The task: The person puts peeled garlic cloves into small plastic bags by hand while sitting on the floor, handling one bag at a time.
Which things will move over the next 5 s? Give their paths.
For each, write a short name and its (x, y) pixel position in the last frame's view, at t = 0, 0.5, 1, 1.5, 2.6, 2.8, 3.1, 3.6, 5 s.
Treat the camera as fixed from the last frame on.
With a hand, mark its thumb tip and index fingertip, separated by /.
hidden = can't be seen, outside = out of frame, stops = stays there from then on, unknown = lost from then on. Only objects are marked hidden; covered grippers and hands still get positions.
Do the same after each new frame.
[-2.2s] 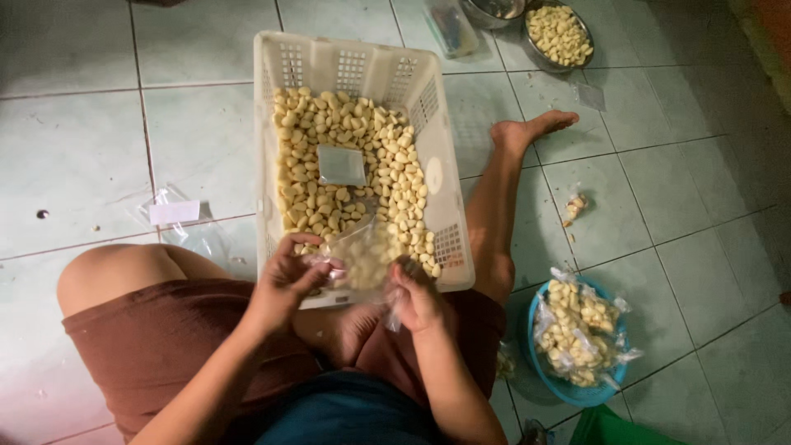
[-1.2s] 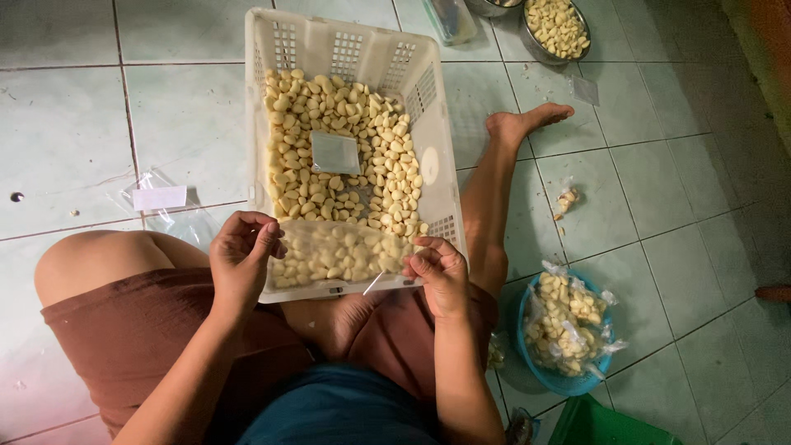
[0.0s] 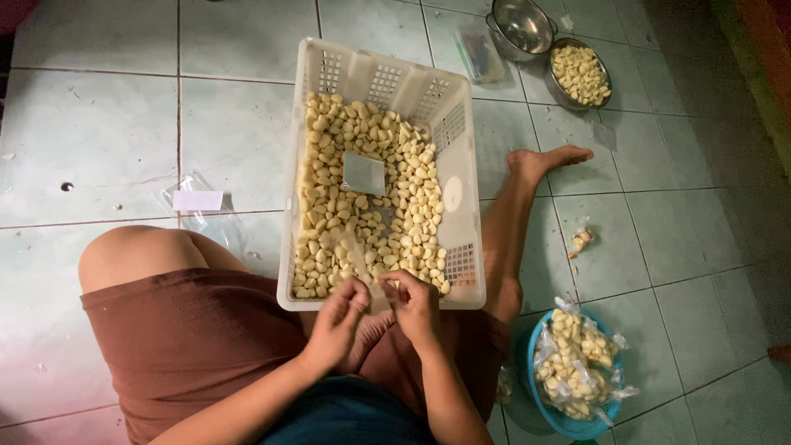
small clear plastic bag: (362, 266) (362, 268) (368, 266) (357, 275) (378, 278) (364, 266) (377, 263) (360, 226) (321, 212)
left hand: (366, 294)/(365, 307) (359, 289)/(361, 288) (375, 290)/(369, 286) (352, 273)/(347, 280) (371, 293)/(371, 293) (349, 258)/(345, 245) (372, 285)/(373, 282) (339, 246)/(351, 239) (311, 231)/(320, 227)
right hand: (376, 288)/(379, 283) (377, 292)/(381, 281) (384, 285)/(387, 278) (362, 299)/(368, 283) (390, 262)/(396, 268) (377, 283)/(388, 260) (378, 266)/(379, 270) (376, 235)/(363, 225) (324, 253)/(344, 224)

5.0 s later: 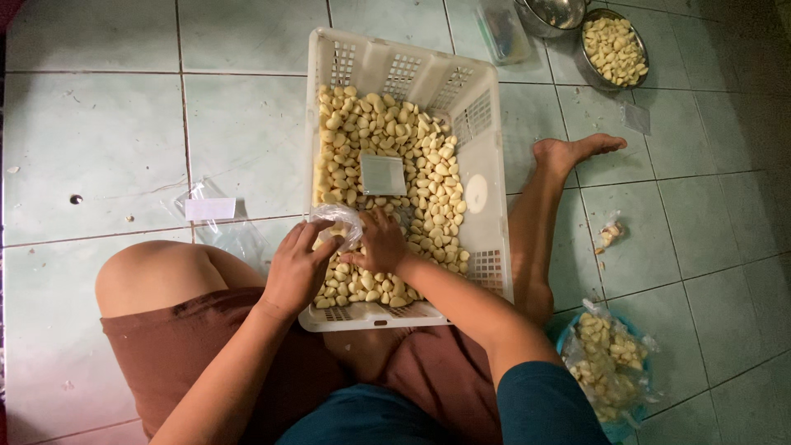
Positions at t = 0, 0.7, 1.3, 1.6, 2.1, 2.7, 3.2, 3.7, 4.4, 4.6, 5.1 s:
small clear plastic bag: (337, 226) (371, 210) (391, 230) (391, 229) (393, 230) (386, 208) (390, 210) (386, 218) stops
handful of peeled garlic cloves: hidden (393, 218) (412, 222) (409, 226) (410, 226) (385, 209) hidden hidden hidden hidden hidden
handful of peeled garlic cloves: hidden hidden hidden hidden hidden hidden (390, 252) (412, 207) (405, 218) (402, 209) hidden
left hand: (328, 246)/(338, 242) (362, 236)/(369, 233) (385, 250)/(393, 253) (387, 249)/(399, 254) (390, 252)/(397, 256) (384, 229)/(392, 225) (383, 230)/(391, 229) (380, 239)/(385, 239) stops
right hand: (341, 261)/(360, 229) (382, 235)/(392, 222) (404, 238)/(405, 214) (405, 245)/(402, 217) (403, 241)/(391, 217) (370, 255)/(390, 219) (382, 273)/(386, 243) (399, 219)/(398, 204) (389, 195)/(385, 193) (386, 212)/(385, 197) (386, 198)/(378, 194)

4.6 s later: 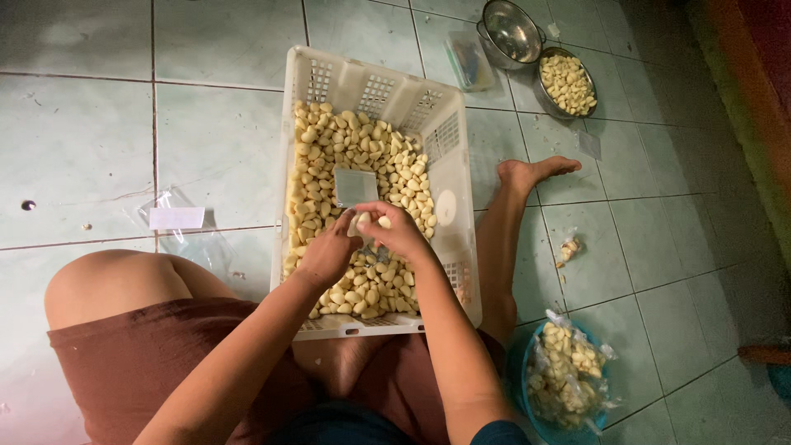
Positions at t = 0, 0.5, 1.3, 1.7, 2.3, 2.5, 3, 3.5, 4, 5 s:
small clear plastic bag: (357, 230) (357, 229) (377, 235) (433, 242) (432, 295) (429, 318) (383, 318) (314, 319) (363, 359) (372, 387)
left hand: (355, 251)/(361, 252) (356, 251)/(359, 253) (359, 248)/(363, 237) (417, 269)/(429, 255) (404, 302)/(408, 293) (384, 307)/(384, 300) (350, 343)/(341, 335) (325, 336)/(329, 345) (348, 386)/(349, 374) (359, 401)/(367, 401)
right hand: (360, 224)/(359, 210) (360, 210)/(352, 206) (394, 224)/(398, 221) (358, 255)/(358, 230) (571, 301)/(542, 322) outside/(527, 437) (370, 357)/(377, 371) (386, 392)/(394, 397) (381, 371)/(383, 375) (367, 366)/(374, 366)

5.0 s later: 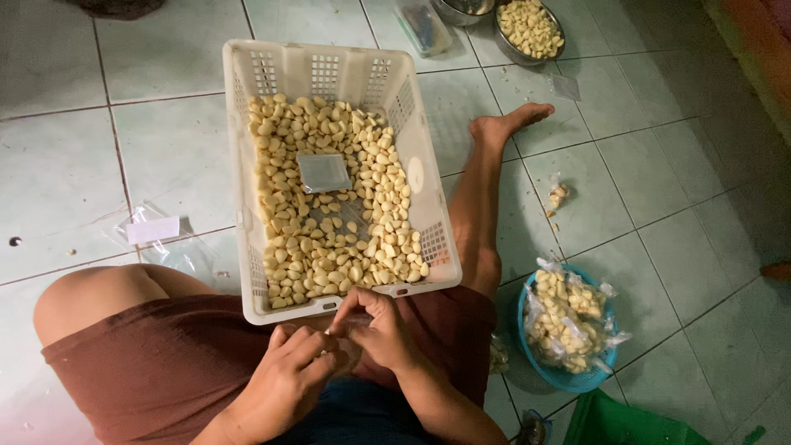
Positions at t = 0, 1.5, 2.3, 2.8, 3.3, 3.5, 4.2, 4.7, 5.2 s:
small clear plastic bag: (339, 346) (328, 330) (331, 301) (349, 350) (331, 332) (344, 328) (325, 316) (318, 282) (331, 286)
left hand: (329, 361)/(337, 360) (325, 332)/(335, 331) (329, 353)/(332, 327) (332, 357)/(345, 344) (323, 332)/(326, 331) (341, 349)/(342, 337) (314, 304)/(318, 302) (308, 310)/(314, 305) (318, 328)/(321, 323)
right hand: (330, 326)/(338, 326) (343, 403)/(343, 397) (346, 329)/(340, 322) (339, 326)/(341, 324) (337, 322)/(334, 322) (343, 314)/(343, 306) (343, 382)/(330, 312) (341, 299)/(334, 301) (355, 288)/(353, 294)

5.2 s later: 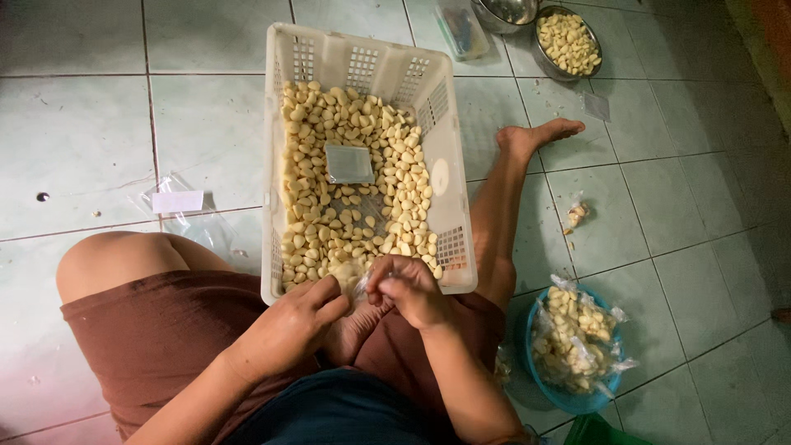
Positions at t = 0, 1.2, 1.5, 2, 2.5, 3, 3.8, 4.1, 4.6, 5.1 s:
small clear plastic bag: (352, 279) (355, 322) (355, 317) (363, 318) (369, 304) (368, 304) (448, 354) (513, 344) hidden hidden
left hand: (334, 319)/(338, 315) (351, 308)/(355, 308) (350, 307)/(353, 303) (360, 312)/(364, 307) (362, 300)/(357, 292) (362, 300)/(360, 285) (327, 273)/(331, 271) (309, 257)/(307, 257) stops
right hand: (378, 284)/(375, 289) (360, 303)/(355, 298) (356, 303)/(358, 301) (368, 314)/(366, 300) (376, 302)/(378, 280) (374, 292)/(382, 278) (472, 330)/(462, 330) (521, 333)/(523, 333) (384, 230)/(387, 206) (346, 164)/(347, 173)

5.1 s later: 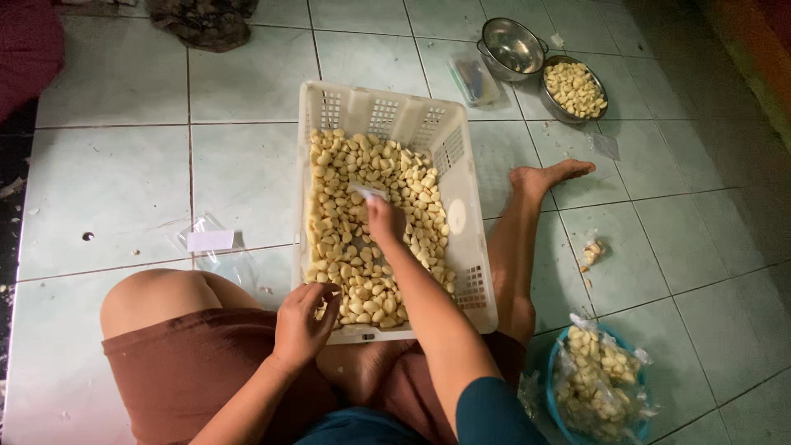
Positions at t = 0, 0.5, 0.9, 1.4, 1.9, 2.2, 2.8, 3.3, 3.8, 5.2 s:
stack of folded plastic bags: (368, 193) (368, 253) (368, 265) (364, 271) (363, 208) (348, 162) (341, 175) stops
small clear plastic bag: hidden hidden hidden hidden (395, 257) (397, 229) (375, 248) (388, 240) (389, 232) (390, 253)
left hand: (334, 297)/(337, 290) (369, 259)/(360, 255) (368, 271)/(361, 262) (311, 236)/(369, 245) (357, 193)/(364, 200) (345, 166)/(357, 176) (355, 189)/(356, 194) (373, 200)/(356, 211) (369, 243)/(365, 240) (394, 284)/(399, 277)
right hand: (368, 203)/(368, 212) (378, 230)/(387, 221) (383, 255)/(391, 255) (379, 260)/(377, 269) (391, 268)/(390, 280) (429, 249)/(424, 256) (373, 294)/(375, 291) (413, 252)/(421, 233) (390, 261)/(404, 259) (421, 248)/(420, 252)

